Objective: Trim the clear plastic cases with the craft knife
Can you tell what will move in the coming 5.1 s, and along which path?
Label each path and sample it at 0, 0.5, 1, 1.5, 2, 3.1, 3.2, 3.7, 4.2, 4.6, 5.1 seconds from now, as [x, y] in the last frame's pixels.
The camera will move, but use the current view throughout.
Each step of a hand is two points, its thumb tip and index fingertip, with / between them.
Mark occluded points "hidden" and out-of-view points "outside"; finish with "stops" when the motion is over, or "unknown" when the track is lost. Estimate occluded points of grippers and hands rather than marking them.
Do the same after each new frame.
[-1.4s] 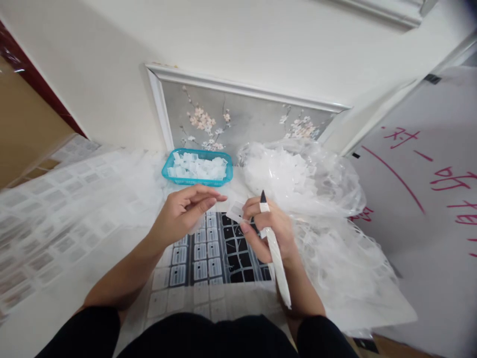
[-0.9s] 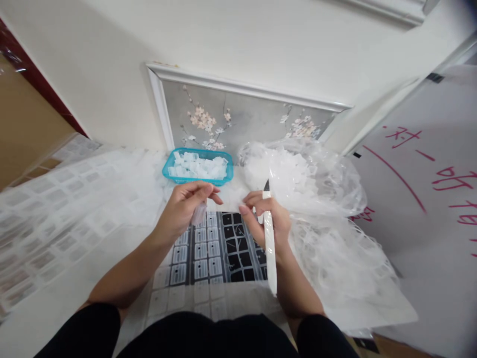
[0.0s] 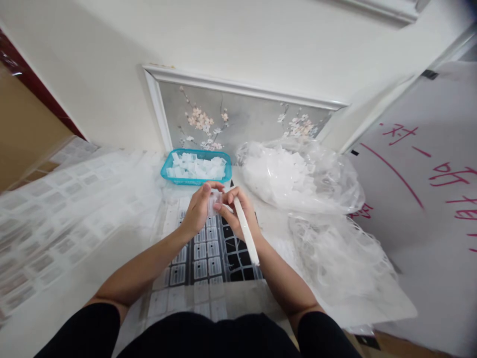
white craft knife: [245, 227] [253, 206] [261, 207] [256, 206] [256, 206] [242, 207] [243, 207] [243, 209] [285, 256] [260, 241] [270, 243]
small clear plastic case: [214, 202] [189, 169] hidden hidden hidden hidden hidden hidden hidden hidden hidden
small clear plastic cases: hidden hidden hidden hidden hidden [225, 198] [225, 200] [208, 176] [212, 190] [225, 205] [241, 213]
left hand: [208, 183]/[223, 188] [193, 157]/[197, 164] [235, 202]/[240, 200] [233, 202]/[241, 201] [237, 203]/[240, 204] [226, 201]/[229, 195] [225, 203]/[230, 199] [217, 175]/[220, 173] [198, 179]/[208, 178] [220, 189]/[226, 187] [225, 217]/[237, 213]
right hand: [217, 206]/[230, 204] [239, 189]/[235, 189] [247, 204]/[248, 205] [244, 205]/[244, 207] [243, 204]/[243, 206] [234, 206]/[232, 207] [234, 205]/[232, 207] [232, 206]/[231, 208] [247, 213]/[247, 188] [232, 220]/[230, 215] [232, 223]/[237, 217]

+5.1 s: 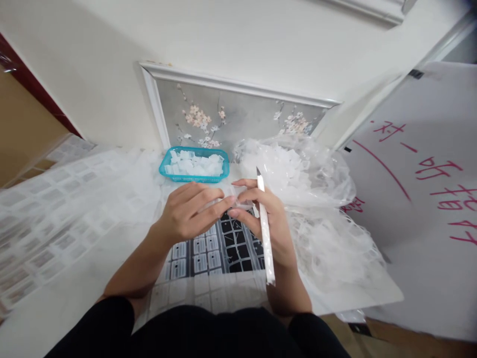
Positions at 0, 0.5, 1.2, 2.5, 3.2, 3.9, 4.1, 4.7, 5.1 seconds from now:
white craft knife: [265, 228] [263, 227] [273, 234] [233, 204] [248, 208] [257, 214] [257, 213] [255, 218] [277, 223]
small clear plastic cases: [238, 202] [237, 207] [189, 186] [220, 184] [228, 196] [240, 199] [239, 199] [227, 202] [259, 210]
left hand: [224, 207]/[235, 202] [225, 214]/[235, 212] [206, 175]/[207, 177] [216, 165]/[227, 174] [225, 201]/[231, 203] [209, 172]/[210, 173] [209, 174]/[208, 176] [226, 207]/[231, 195] [226, 205]/[221, 202]
right hand: [230, 211]/[235, 205] [232, 213]/[231, 210] [241, 209]/[238, 213] [221, 197]/[227, 198] [231, 200]/[247, 196] [241, 200]/[256, 206] [242, 199]/[256, 204] [240, 207]/[253, 212] [261, 209]/[274, 201]

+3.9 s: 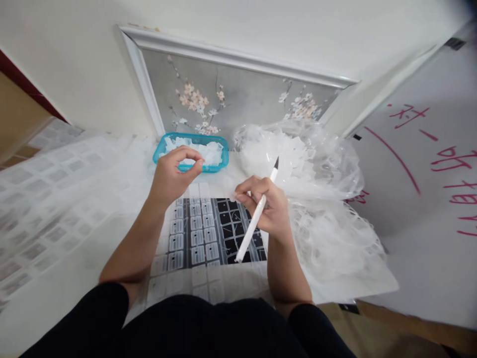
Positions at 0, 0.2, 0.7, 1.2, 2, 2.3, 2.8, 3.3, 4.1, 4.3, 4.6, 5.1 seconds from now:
white craft knife: [258, 212] [258, 211] [255, 217] [282, 226] [281, 226] [281, 223] [266, 207] [246, 203] [230, 184] [228, 194] [253, 246] [257, 278]
moulded sheet of clear plastic cases: [211, 240] [211, 240] [211, 240] [211, 240] [211, 240] [211, 240] [211, 240] [206, 246] [208, 227] [206, 235] [207, 280] [207, 280]
small clear plastic cases: [238, 194] [237, 194] [223, 198] [260, 210] [253, 210] [253, 204] [176, 151] hidden hidden hidden hidden hidden
left hand: [204, 161]/[205, 163] [202, 164]/[202, 167] [221, 204]/[227, 190] [222, 201]/[216, 198] [245, 223]/[235, 219] [250, 221]/[246, 213] [182, 159]/[173, 143] [182, 200]/[180, 190] [177, 178]/[176, 176] [183, 187]/[184, 183] [218, 262]/[221, 255] [221, 272]/[228, 264]
right hand: [240, 196]/[256, 203] [241, 194]/[257, 200] [238, 204]/[253, 211] [263, 209]/[279, 199] [280, 202]/[269, 199] [284, 190]/[270, 191] [254, 174]/[247, 165] [233, 196]/[233, 197] [230, 178]/[229, 172] [221, 189]/[223, 188] [245, 231]/[238, 232] [236, 271]/[243, 277]

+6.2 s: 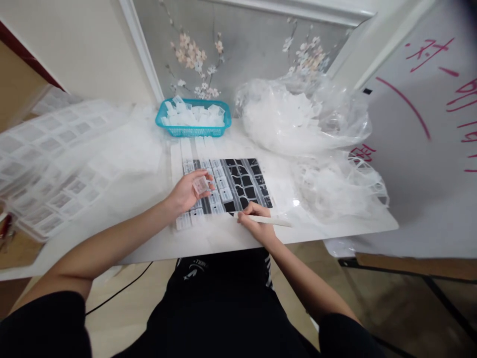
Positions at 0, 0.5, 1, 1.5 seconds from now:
white craft knife: [260, 219] [252, 219] [252, 218] [258, 206]
small clear plastic cases: [201, 185] [211, 211] [184, 172] [224, 195]
left hand: [208, 173]/[209, 174] [219, 217]/[224, 214] [182, 161]/[189, 168] [230, 200]/[233, 193]
right hand: [240, 214]/[247, 220] [234, 216]/[240, 223] [234, 215]/[241, 221] [244, 202]/[250, 207]

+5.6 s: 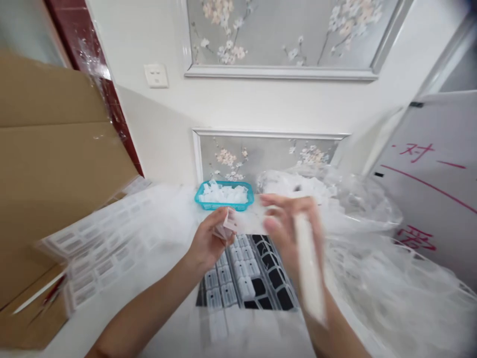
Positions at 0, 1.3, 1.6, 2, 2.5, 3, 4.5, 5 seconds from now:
white craft knife: [310, 264] [260, 246] [266, 244] [253, 243] [256, 197] hidden [285, 306] [290, 303]
small clear plastic cases: [227, 225] [237, 219] [239, 217] [233, 221] [248, 187] hidden hidden hidden
left hand: [227, 210]/[230, 212] [233, 206]/[239, 204] [220, 200]/[238, 200] [221, 204]/[239, 203] [207, 201]/[221, 196] [193, 194]/[204, 194] [255, 300]/[257, 302] [218, 230]/[219, 232]
right hand: [257, 220]/[261, 211] [246, 228]/[257, 235] [250, 226]/[259, 236] [240, 230]/[247, 237] [251, 190]/[255, 193] unknown

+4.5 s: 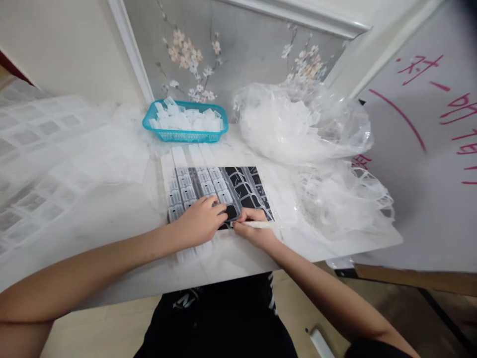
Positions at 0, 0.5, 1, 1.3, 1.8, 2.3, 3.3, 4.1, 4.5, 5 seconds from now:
white craft knife: [255, 225] [260, 222] [263, 206] [262, 206] [262, 203] [259, 202] [253, 199] [279, 172] [286, 185] [277, 187]
moulded sheet of clear plastic cases: [216, 193] [216, 193] [217, 208] [216, 209] [223, 197] [219, 199] stops
small clear plastic cases: hidden [183, 171] [226, 193] [227, 196] [202, 180] [205, 185] [174, 172] [224, 135] [227, 145] [161, 143]
left hand: [227, 225]/[229, 225] [178, 162]/[180, 164] [232, 195]/[240, 193] [231, 198]/[237, 197] [215, 167]/[214, 174] [218, 185]/[211, 189] [174, 149]/[174, 155] [213, 136]/[213, 122] [222, 163]/[233, 161] [192, 135]/[200, 132]
right hand: [235, 223]/[244, 227] [237, 220]/[247, 223] [244, 203]/[251, 207] [243, 204]/[249, 208] [243, 204]/[252, 205] [233, 205]/[242, 206] [233, 196]/[238, 197] [236, 154]/[231, 154] [239, 155]/[227, 160] [239, 159]/[222, 166]

